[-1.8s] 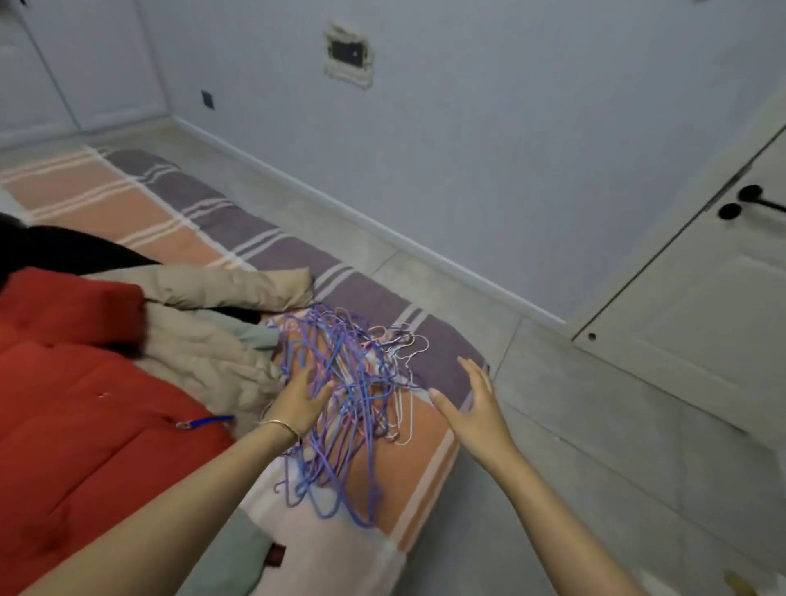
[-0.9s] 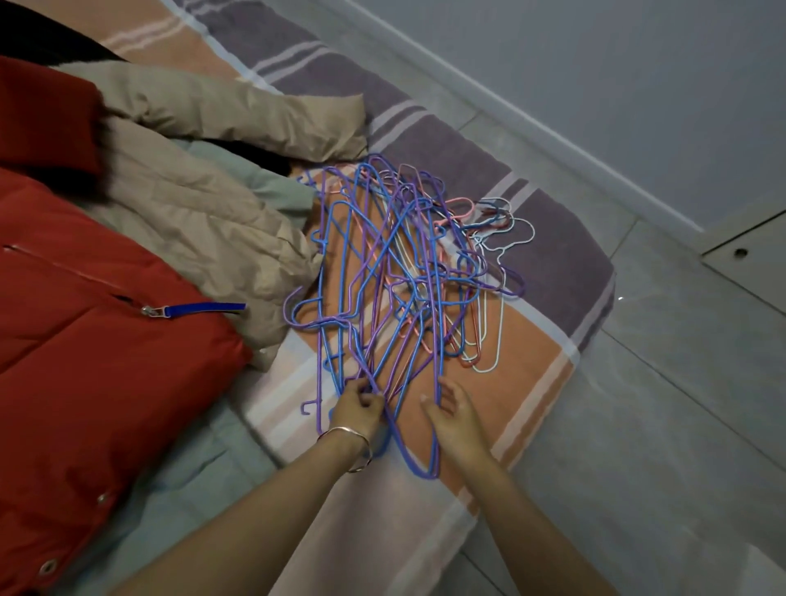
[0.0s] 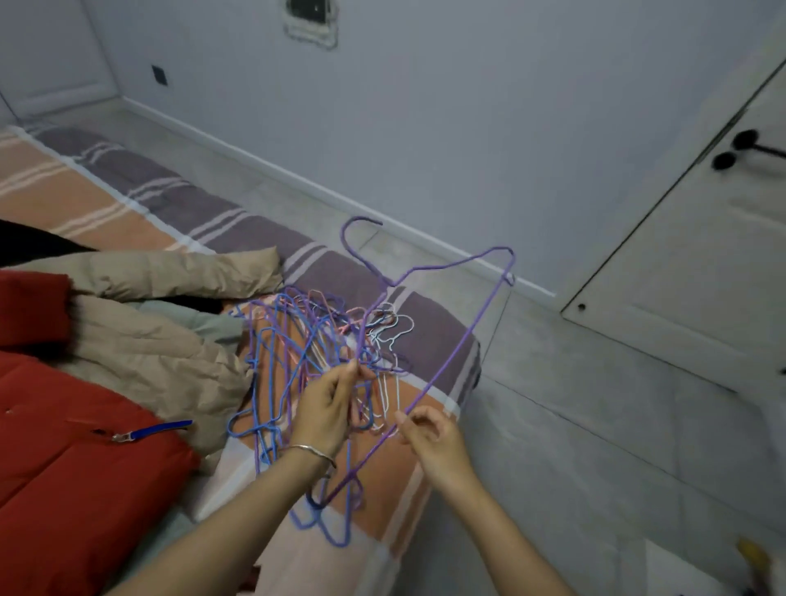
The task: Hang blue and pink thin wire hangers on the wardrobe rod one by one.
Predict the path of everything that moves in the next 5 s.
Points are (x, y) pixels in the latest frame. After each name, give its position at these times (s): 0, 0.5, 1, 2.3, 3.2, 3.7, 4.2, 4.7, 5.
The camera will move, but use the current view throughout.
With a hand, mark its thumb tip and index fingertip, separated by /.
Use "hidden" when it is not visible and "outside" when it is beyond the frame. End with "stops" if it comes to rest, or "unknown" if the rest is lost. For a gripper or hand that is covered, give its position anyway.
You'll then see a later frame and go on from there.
left hand: (353, 360)/(376, 379) outside unknown

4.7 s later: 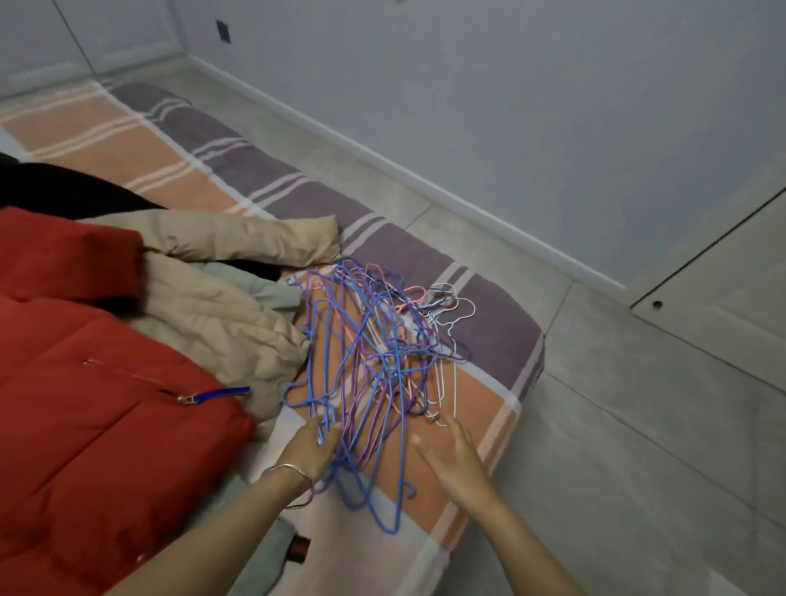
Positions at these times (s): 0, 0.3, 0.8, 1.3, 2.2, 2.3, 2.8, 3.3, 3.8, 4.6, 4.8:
blue wire hanger: (375, 399) (375, 399) (374, 407) (578, 307) hidden hidden hidden hidden hidden hidden hidden
left hand: (339, 425)/(325, 414) (340, 451)/(332, 449) (342, 447)/(346, 441) (493, 315)/(515, 334) unknown
right hand: (414, 440)/(440, 410) (385, 458)/(405, 441) (390, 470)/(384, 460) (516, 395)/(525, 418) unknown

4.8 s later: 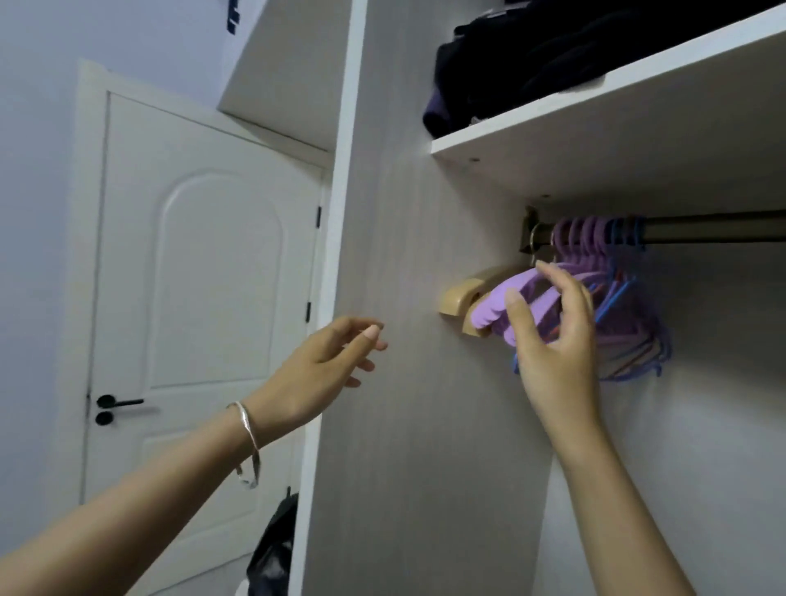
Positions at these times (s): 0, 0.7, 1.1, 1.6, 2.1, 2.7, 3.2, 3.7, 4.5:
blue wire hanger: hidden hidden hidden hidden hidden outside outside (507, 345) (626, 316)
left hand: (373, 323)/(386, 321) outside unknown
right hand: (510, 291)/(529, 264) outside unknown

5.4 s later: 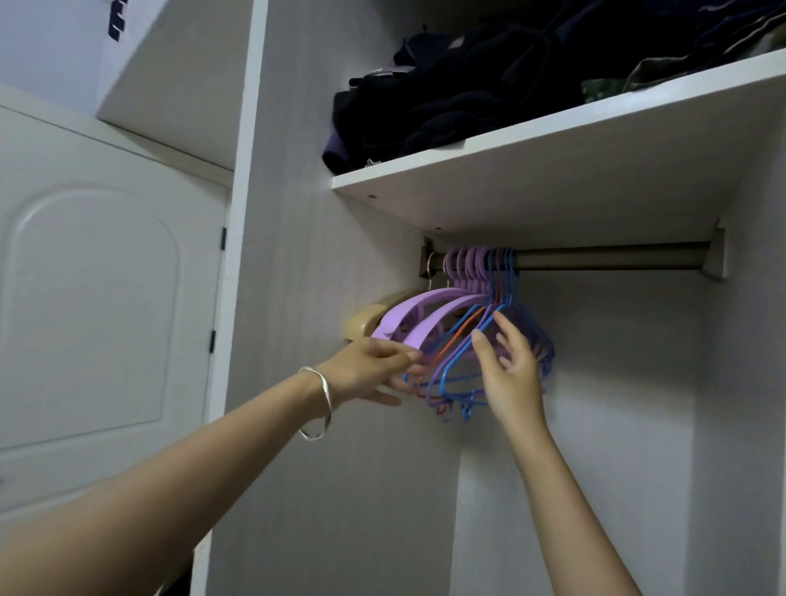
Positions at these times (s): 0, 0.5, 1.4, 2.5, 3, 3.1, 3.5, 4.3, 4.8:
purple wire hanger: hidden hidden hidden hidden hidden hidden hidden (299, 377) (521, 318)
left hand: (418, 353)/(426, 360) outside unknown
right hand: (473, 332)/(490, 308) (11, 371)/(60, 318) unknown

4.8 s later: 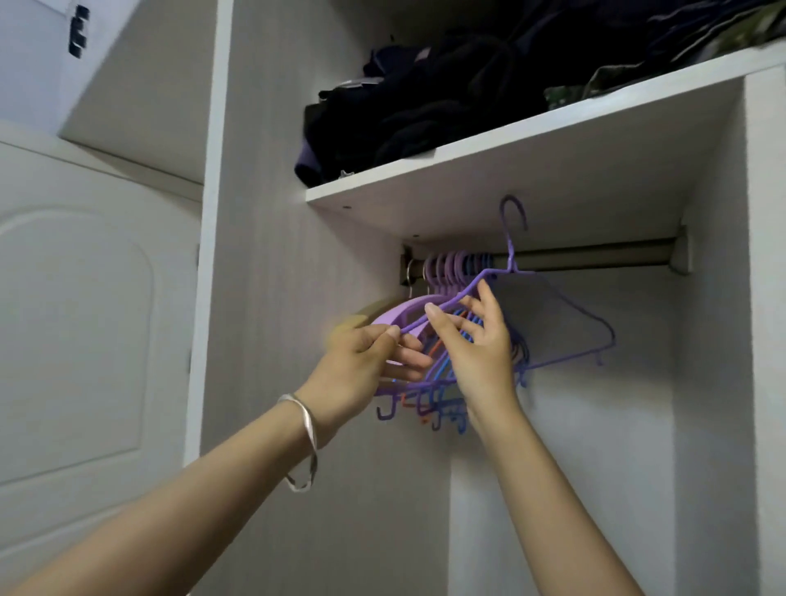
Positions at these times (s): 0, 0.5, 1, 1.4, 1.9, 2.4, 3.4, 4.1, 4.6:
purple wire hanger: (504, 322) (511, 326) (492, 354) (489, 357) hidden hidden hidden hidden hidden
left hand: (396, 325)/(419, 350) (449, 321)/(463, 333) (453, 363)/(459, 367) (373, 388)/(391, 391) outside unknown
right hand: (430, 306)/(477, 273) (463, 303)/(494, 284) (451, 341)/(477, 321) (420, 358)/(471, 316) outside unknown

